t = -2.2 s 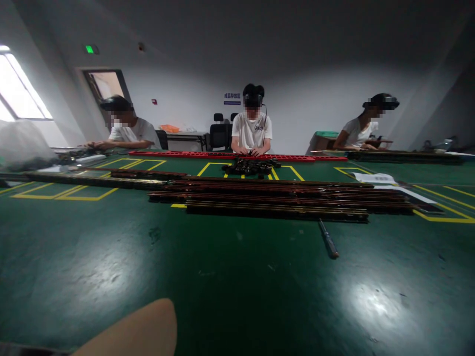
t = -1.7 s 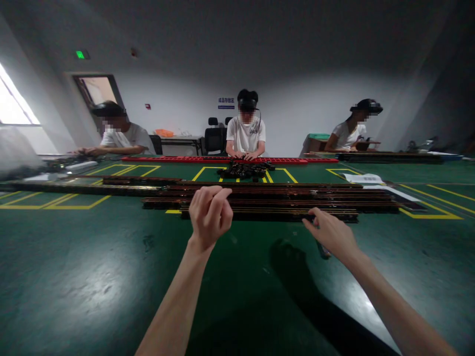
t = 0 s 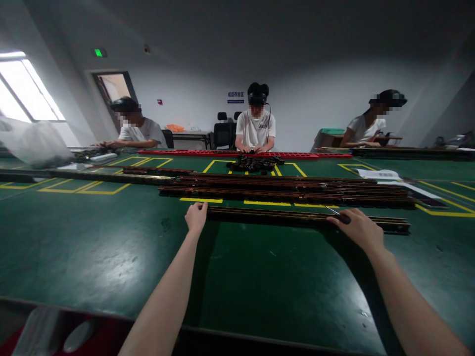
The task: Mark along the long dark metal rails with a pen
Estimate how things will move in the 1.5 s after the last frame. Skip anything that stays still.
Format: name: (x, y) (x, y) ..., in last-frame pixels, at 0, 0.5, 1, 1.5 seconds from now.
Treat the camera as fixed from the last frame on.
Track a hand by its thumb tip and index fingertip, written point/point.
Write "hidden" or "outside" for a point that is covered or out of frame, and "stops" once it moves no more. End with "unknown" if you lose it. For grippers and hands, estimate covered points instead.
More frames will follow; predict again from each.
grey marking pen: (340, 216) (311, 207) (259, 223) (255, 213)
bundle of long dark metal rails: (301, 219) (311, 220) (320, 220) (319, 220)
left hand: (205, 202)/(205, 206) (217, 203)/(218, 208) (227, 203)/(228, 210) (223, 202)/(227, 210)
right hand: (328, 215)/(336, 216) (308, 201)/(303, 200) (260, 219)/(256, 216) (241, 203)/(240, 208)

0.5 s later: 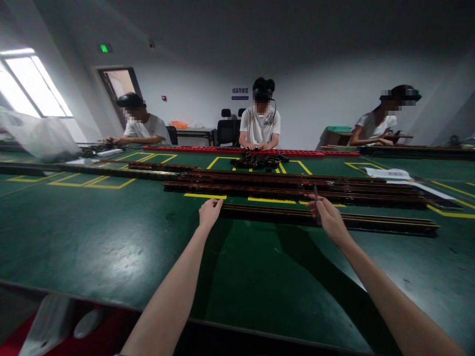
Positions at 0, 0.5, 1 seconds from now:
grey marking pen: (317, 206) (263, 220) (260, 210)
left hand: (221, 200)/(221, 205) (230, 200)/(231, 207) (227, 199)/(231, 207)
right hand: (314, 199)/(308, 199) (264, 217)/(260, 213) (245, 200)/(245, 205)

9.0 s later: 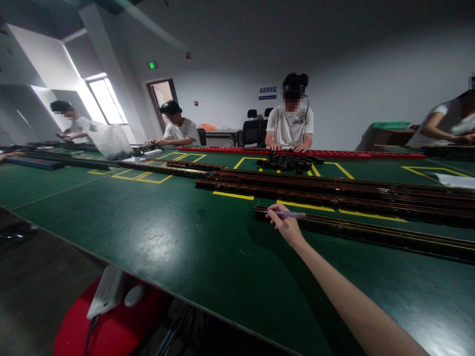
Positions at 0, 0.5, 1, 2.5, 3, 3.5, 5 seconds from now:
grey marking pen: (287, 215) (285, 214) hidden (291, 210) (291, 211) (293, 211) (301, 210)
bundle of long dark metal rails: (366, 233) (366, 233) (366, 233) (376, 236) stops
right hand: (266, 209)/(268, 213) (267, 208)/(267, 214) (271, 209)/(271, 213) (273, 208)/(274, 212) (274, 208)/(274, 212) (276, 208)/(276, 213) (284, 208)/(284, 213)

